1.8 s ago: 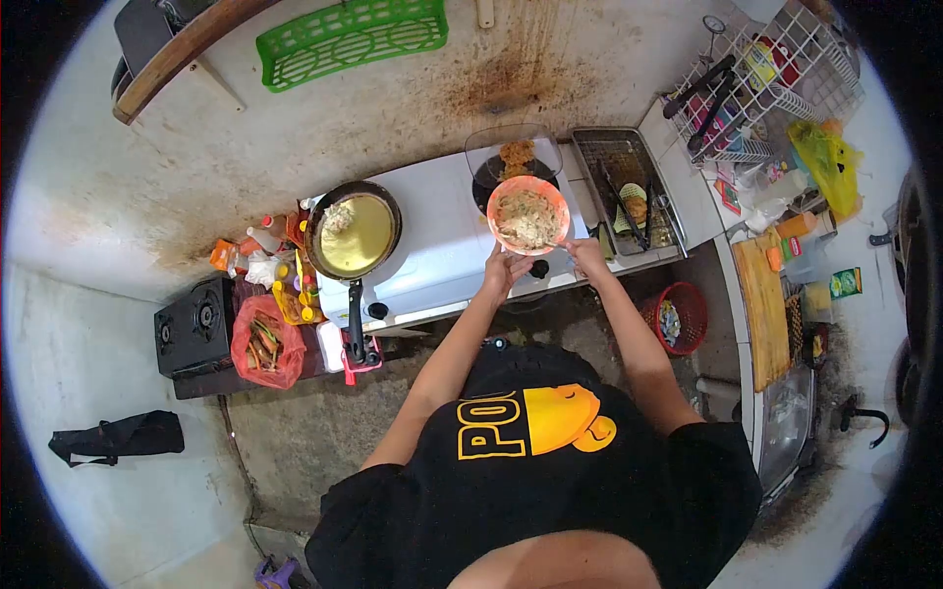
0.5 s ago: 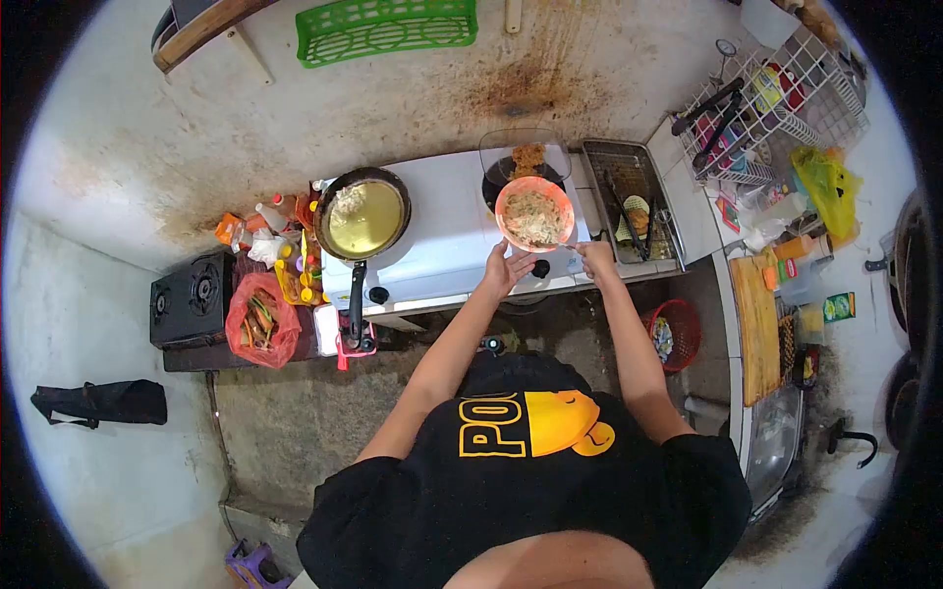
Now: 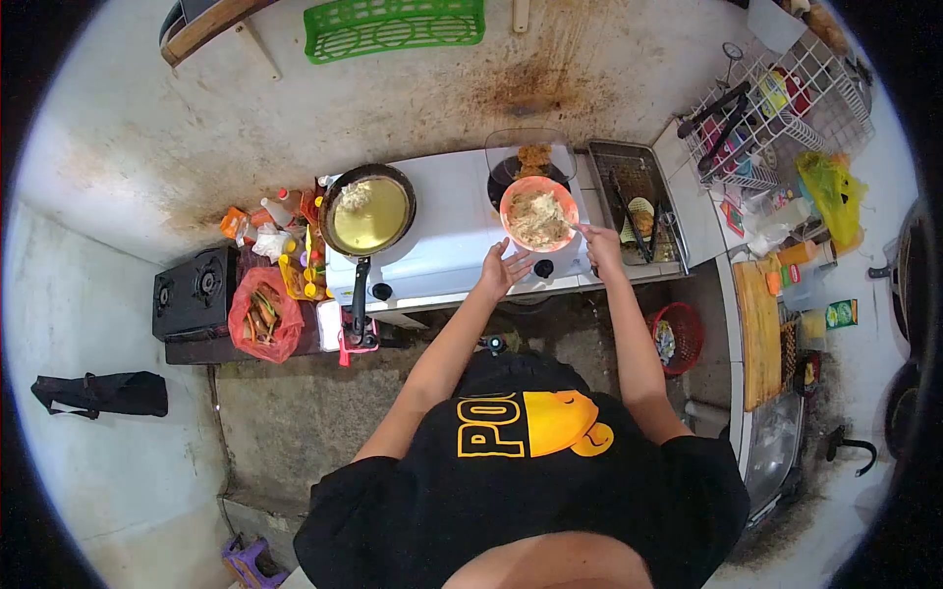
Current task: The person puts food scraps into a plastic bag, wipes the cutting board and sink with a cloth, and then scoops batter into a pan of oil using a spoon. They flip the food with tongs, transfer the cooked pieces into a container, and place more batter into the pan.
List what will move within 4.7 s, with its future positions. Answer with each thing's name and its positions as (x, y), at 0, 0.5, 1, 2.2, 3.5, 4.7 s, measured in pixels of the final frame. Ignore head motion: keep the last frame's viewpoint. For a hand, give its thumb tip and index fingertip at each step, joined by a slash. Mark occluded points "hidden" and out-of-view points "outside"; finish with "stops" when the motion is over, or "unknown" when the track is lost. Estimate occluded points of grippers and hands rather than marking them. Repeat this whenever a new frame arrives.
metal spoon: (564, 224) (545, 242) (540, 242) (421, 192) (357, 223) (359, 233)
left hand: (497, 244)/(507, 238) (507, 234)/(521, 233) (508, 227)/(525, 231) (420, 253)/(444, 250) (357, 313)/(356, 312) (360, 311)/(365, 309)
right hand: (584, 230)/(574, 227) (554, 254)/(547, 245) (551, 246)/(546, 243) (441, 194)/(433, 194) (379, 230)/(367, 221) (371, 231)/(370, 228)

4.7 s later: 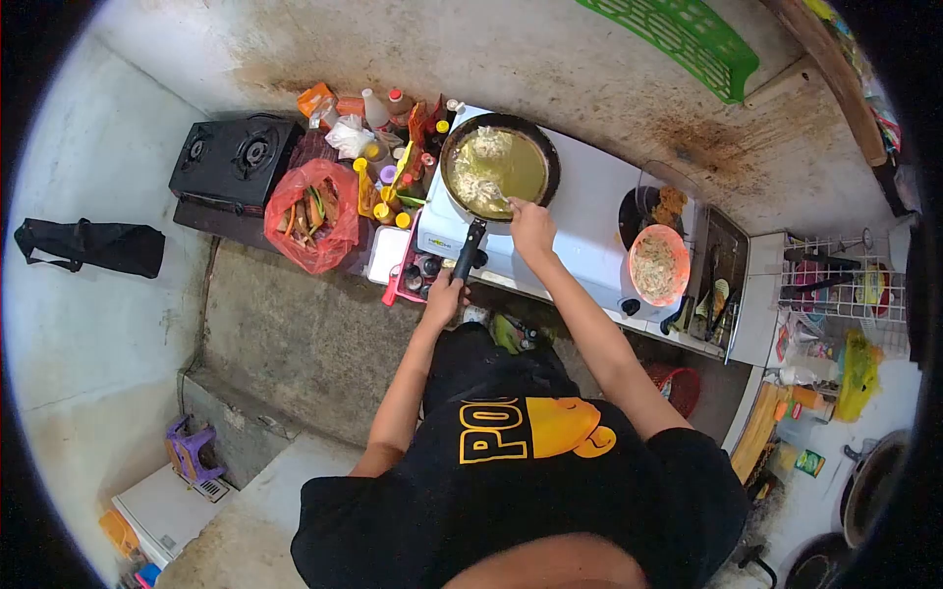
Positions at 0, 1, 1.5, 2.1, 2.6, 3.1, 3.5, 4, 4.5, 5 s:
metal spoon: (501, 199) (663, 292) (681, 292) (673, 297) (664, 299) (689, 280) (597, 196) (543, 174) (538, 180) (547, 184)
left hand: (459, 279)/(461, 276) (461, 278)/(442, 256) (616, 301)/(613, 282) (648, 293)/(637, 266) (648, 292)/(639, 268) (622, 280)/(605, 267) (527, 280)/(521, 258) (426, 283)/(422, 264) (432, 268)/(432, 251) (426, 271)/(426, 256)
right hand: (517, 206)/(514, 200) (664, 300)/(660, 301) (687, 304)/(688, 294) (680, 317)/(676, 306) (670, 309)/(665, 304) (697, 296)/(690, 290) (611, 210)/(600, 206) (562, 190)/(554, 184) (554, 192)/(554, 191) (563, 192)/(568, 188)

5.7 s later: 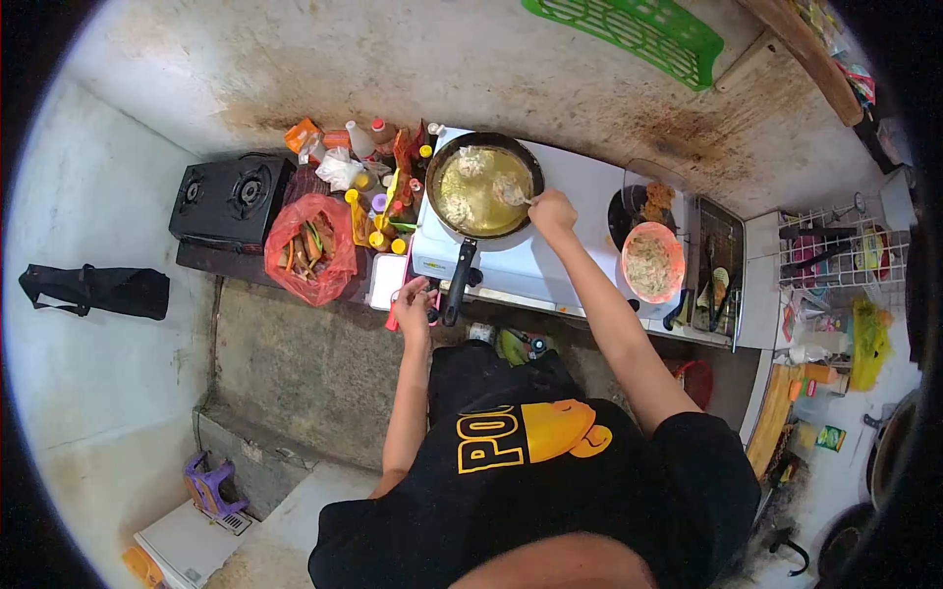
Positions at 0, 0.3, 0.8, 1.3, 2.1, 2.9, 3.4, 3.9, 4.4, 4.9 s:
metal spoon: (520, 199) (528, 191) (575, 197) (634, 257) (660, 295) stops
black and steel tongs: (718, 294) (718, 294) (718, 294) (718, 294) (718, 294) (718, 294) (718, 294) (718, 294) (725, 286) (738, 285)
left hand: (422, 293)/(420, 278) (419, 290)/(421, 278) (417, 290)/(418, 278) (443, 293)/(435, 280) (542, 316)/(550, 305) (512, 317)/(519, 299) (595, 309)/(584, 326) (646, 342)/(639, 345) (676, 354)/(669, 353) (640, 314)/(631, 317)
right hand: (536, 203)/(542, 201) (549, 197)/(554, 194) (594, 214)/(588, 214) (642, 283)/(637, 283) (676, 309)/(674, 308) (654, 340)/(652, 343) (680, 362)/(688, 360) (716, 309)/(746, 314) (712, 305)/(738, 304) (742, 301)/(740, 296)

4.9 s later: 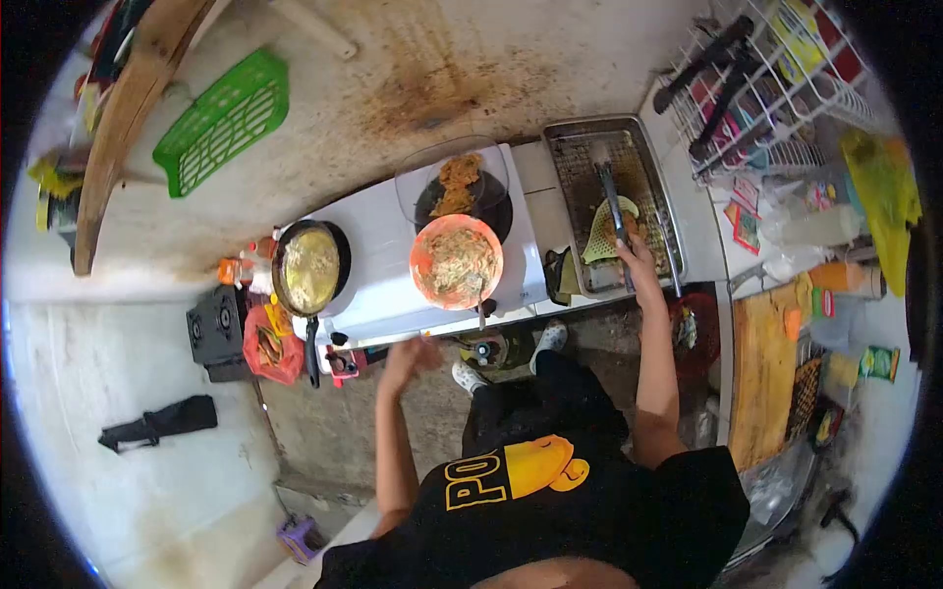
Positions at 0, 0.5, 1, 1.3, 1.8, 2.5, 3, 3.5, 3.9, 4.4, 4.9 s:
black and steel tongs: (616, 218) (533, 192) (560, 186) (605, 202) (609, 246) (634, 192) (656, 286) (651, 257) (637, 229) (641, 279) (716, 216)
clear plastic container: (451, 181) (451, 181) (460, 154) (499, 177) (550, 275) (547, 259) (548, 261) (550, 265) (557, 273) (552, 285) (518, 275)
golden fried fritter: (460, 172) (460, 172) (460, 172) (508, 162) (505, 229) (503, 225) (515, 236) (529, 242) (521, 245) hidden hidden
golden fried fritter with green flecks: (452, 202) (452, 202) (467, 177) (502, 210) (544, 313) (541, 300) (551, 295) (550, 241) (540, 271) (510, 291) (489, 282)
left hand: (421, 340)/(432, 339) (408, 203)/(409, 196) (416, 179)/(411, 166) (445, 216)/(438, 190) (469, 305)/(479, 274) (460, 308)/(470, 275) (478, 309)/(477, 275) (474, 314)/(479, 278) (479, 324)/(486, 286) (481, 321)/(480, 293) (457, 320)/(461, 294)
right hand: (618, 242)/(629, 231) (542, 199)/(550, 212) (572, 191)/(579, 202) (631, 215)/(626, 219) (674, 291)/(663, 257) (712, 251)/(696, 209) (709, 295)/(704, 297) (723, 288)/(706, 271) (704, 266)/(693, 228) (686, 299)/(673, 299) (752, 269)/(739, 281)

